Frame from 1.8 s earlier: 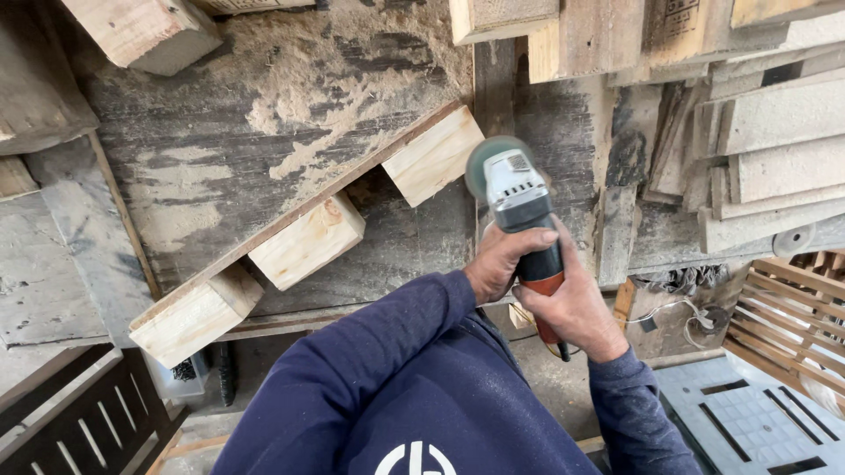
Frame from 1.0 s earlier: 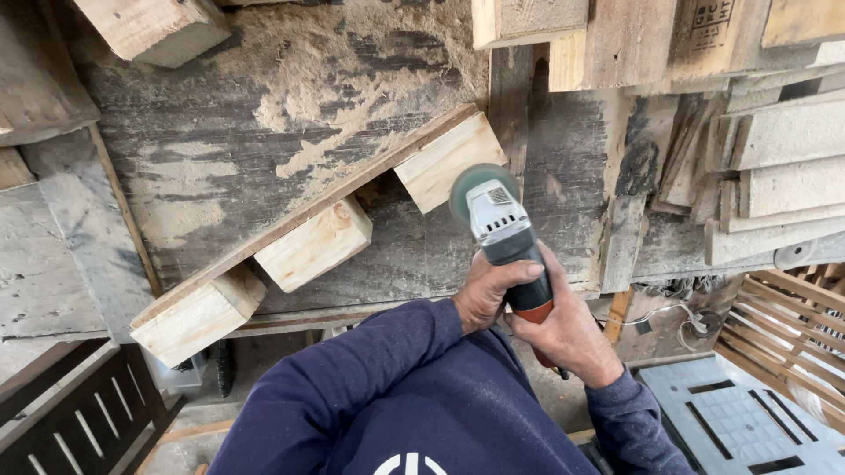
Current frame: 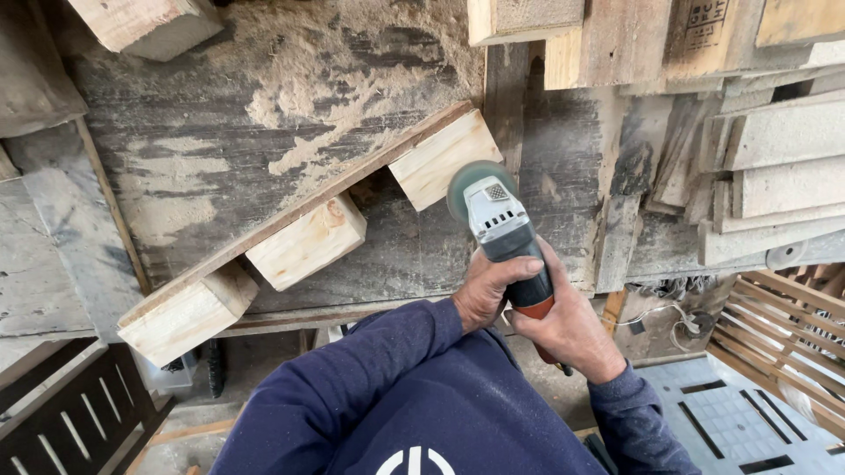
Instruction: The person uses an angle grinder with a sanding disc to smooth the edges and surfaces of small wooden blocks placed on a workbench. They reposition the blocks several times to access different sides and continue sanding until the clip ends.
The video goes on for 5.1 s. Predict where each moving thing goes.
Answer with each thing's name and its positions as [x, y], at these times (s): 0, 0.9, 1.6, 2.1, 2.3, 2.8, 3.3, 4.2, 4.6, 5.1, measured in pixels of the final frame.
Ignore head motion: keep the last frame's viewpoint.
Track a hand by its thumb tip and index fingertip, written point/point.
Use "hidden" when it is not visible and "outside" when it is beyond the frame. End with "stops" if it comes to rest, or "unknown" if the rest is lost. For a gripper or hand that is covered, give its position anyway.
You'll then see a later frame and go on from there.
orange and grey angle grinder: [515, 256] [474, 274] [539, 231] [511, 249] [475, 260] [467, 242] [467, 252] [514, 228] [523, 213] [535, 242]
left hand: [535, 261]/[535, 241] [493, 281]/[492, 262] [556, 236]/[557, 219] [529, 251]/[531, 232] [492, 256]/[499, 234] [477, 248]/[484, 235] [485, 255]/[486, 236] [533, 231]/[537, 221] [549, 223]/[549, 215] [554, 247]/[554, 236]
right hand: [514, 313]/[541, 232] [481, 337]/[502, 251] [524, 293]/[571, 212] [502, 310]/[537, 228] [485, 321]/[508, 230] [474, 309]/[491, 223] [476, 323]/[493, 221] [506, 297]/[528, 227] [517, 291]/[543, 229] [519, 305]/[548, 239]

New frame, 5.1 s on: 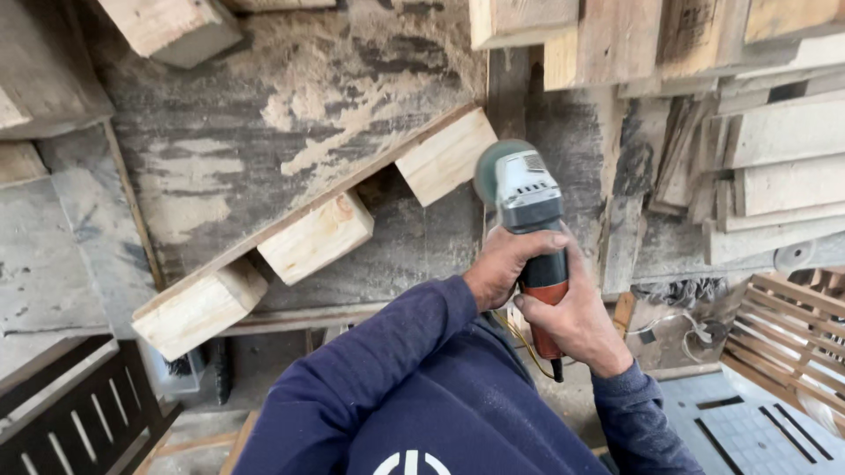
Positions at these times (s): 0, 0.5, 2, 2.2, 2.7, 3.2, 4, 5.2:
orange and grey angle grinder: [536, 235] [492, 259] [468, 302] [444, 305] [466, 318] [478, 323] [486, 315] [522, 289]
wooden plank with three attached blocks: [314, 235] [314, 235] [314, 235] [314, 235] [314, 235] [296, 228] [277, 238] [180, 247]
left hand: [555, 239]/[556, 230] [511, 263]/[507, 242] [423, 407]/[429, 377] [389, 400]/[393, 385] [368, 332]/[353, 278] [281, 235]/[289, 193] [223, 232]/[271, 215] [202, 264]/[181, 261]
right hand: [522, 296]/[549, 232] [500, 321]/[518, 234] [454, 317]/[441, 295] [431, 319]/[414, 295] [446, 333]/[438, 308] [458, 337]/[454, 311] [464, 338]/[467, 305] [506, 319]/[500, 290]

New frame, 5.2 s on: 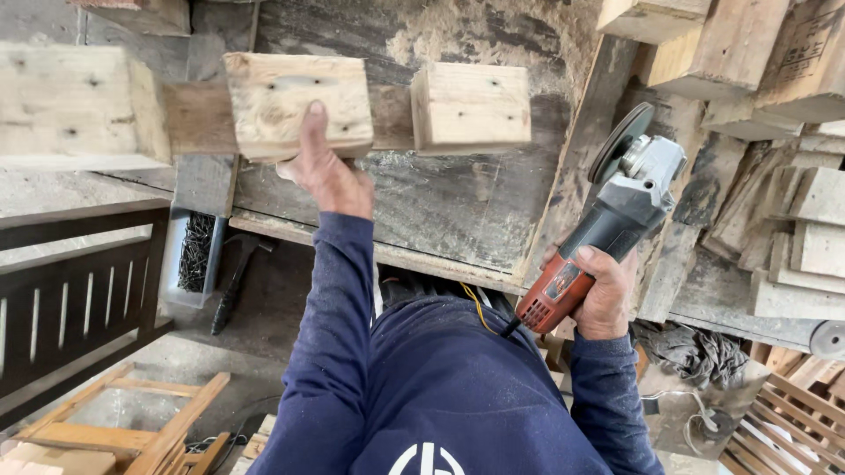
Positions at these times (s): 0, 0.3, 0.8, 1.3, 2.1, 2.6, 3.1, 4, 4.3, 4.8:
orange and grey angle grinder: [605, 231] [598, 228] [613, 230] [627, 245] [522, 201] [545, 219] [607, 269] [609, 285] [589, 256] [514, 244]
wooden plank with three attached blocks: [300, 106] [304, 90] [327, 105] [386, 78] [422, 112] [409, 158] [402, 148] stops
left hand: [324, 115]/[283, 131] [324, 99]/[258, 123] [327, 99]/[318, 105] [406, 128]/[357, 64] [395, 161]/[373, 94] [373, 197]/[357, 130] [409, 208]/[361, 124] [422, 205]/[396, 112] [568, 331]/[556, 302] [524, 357]/[510, 317]
right hand: [584, 253]/[576, 236] [574, 248]/[572, 224] [592, 254]/[587, 234] [604, 260]/[587, 246] [499, 217]/[506, 201] [524, 238]/[536, 218] [580, 280]/[605, 257] [586, 294]/[601, 273] [567, 263]/[584, 232] [490, 296]/[492, 256]

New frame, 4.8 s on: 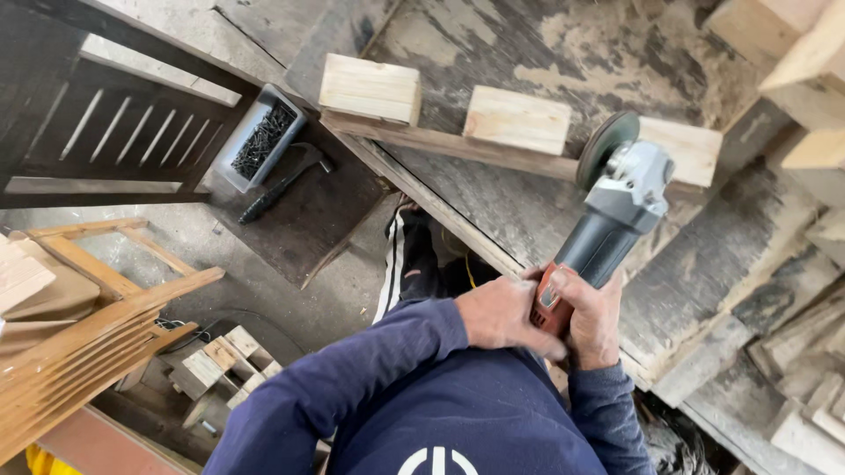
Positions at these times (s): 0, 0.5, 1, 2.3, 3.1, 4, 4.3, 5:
orange and grey angle grinder: [595, 245] [545, 101] [430, 158] [393, 193] [454, 209] [474, 219] [499, 225] [558, 235]
left hand: [552, 357]/[548, 318] [473, 225]/[488, 184] [395, 211]/[394, 176] [408, 194]/[419, 190] [473, 215]/[478, 210] [491, 227]/[496, 221] [518, 233]/[522, 227] [581, 247]/[584, 245]
right hand: [557, 279]/[568, 248] [508, 140]/[504, 137] [397, 198]/[431, 167] [384, 232]/[414, 182] [436, 249]/[473, 204] [455, 261]/[495, 216] [482, 268]/[519, 224] [540, 276]/[575, 239]

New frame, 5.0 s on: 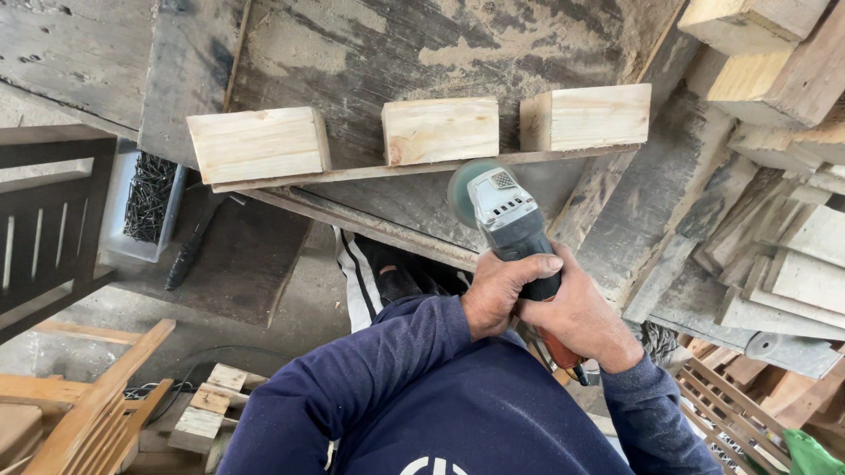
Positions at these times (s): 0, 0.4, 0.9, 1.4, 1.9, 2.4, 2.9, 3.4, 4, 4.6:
orange and grey angle grinder: [524, 251] [510, 253] [570, 249] [597, 249] [644, 245] [677, 243] [697, 265] [713, 281] [604, 282] [606, 371]
wooden plank with three attached blocks: [441, 133] [441, 133] [441, 133] [441, 133] [441, 133] [441, 133] [441, 133] [441, 133] [450, 151] [469, 212]
left hand: [551, 262]/[551, 251] [539, 266]/[536, 255] [595, 260]/[592, 248] [624, 260]/[617, 251] [674, 256]/[666, 249] [711, 250]/[701, 245] [627, 352]/[634, 281] [610, 355]/[635, 305] [479, 155]/[470, 106] [462, 251]/[513, 181]
right hand: [520, 306]/[539, 245] [513, 310]/[525, 254] [561, 297]/[581, 246] [588, 297]/[607, 243] [635, 290]/[647, 243] [659, 280]/[676, 252] [672, 282]/[650, 268] [690, 296]/[655, 276] [571, 290]/[550, 268] [575, 380]/[565, 351]

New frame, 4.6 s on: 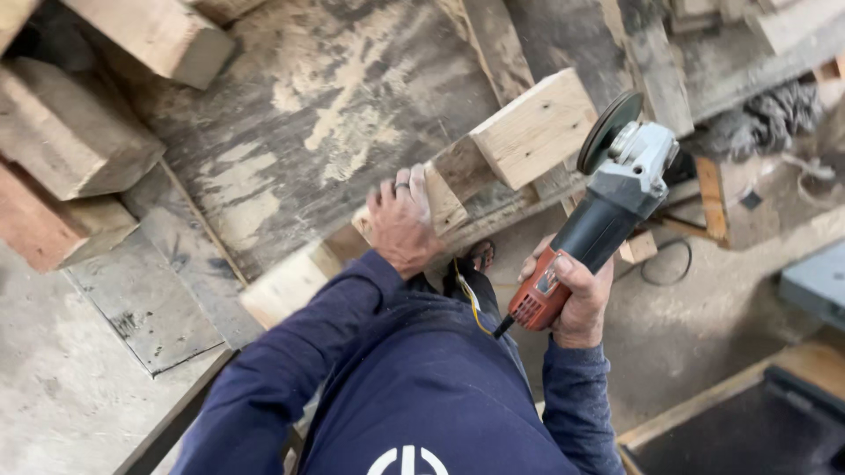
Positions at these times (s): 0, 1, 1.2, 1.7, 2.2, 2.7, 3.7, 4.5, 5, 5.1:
orange and grey angle grinder: [593, 231] [687, 328] [702, 325] [659, 330] [604, 359] [611, 347] [553, 319] [543, 332] [551, 319] [552, 319]
wooden plank with three attached blocks: [412, 211] [452, 116] stops
left hand: [443, 236]/[416, 163] [549, 286]/[542, 237] [663, 422]/[639, 362] [587, 394]/[576, 351] [521, 382]/[572, 368] [521, 375]/[556, 372] [596, 197]/[567, 204] stops
right hand: [564, 264]/[556, 244] [657, 355]/[632, 330] [672, 359]/[652, 328] [665, 339]/[647, 317] [603, 353]/[582, 336] [613, 342]/[593, 329] [550, 319]/[544, 307] [540, 331]/[538, 312] [548, 321]/[543, 307] [551, 317]/[544, 304]

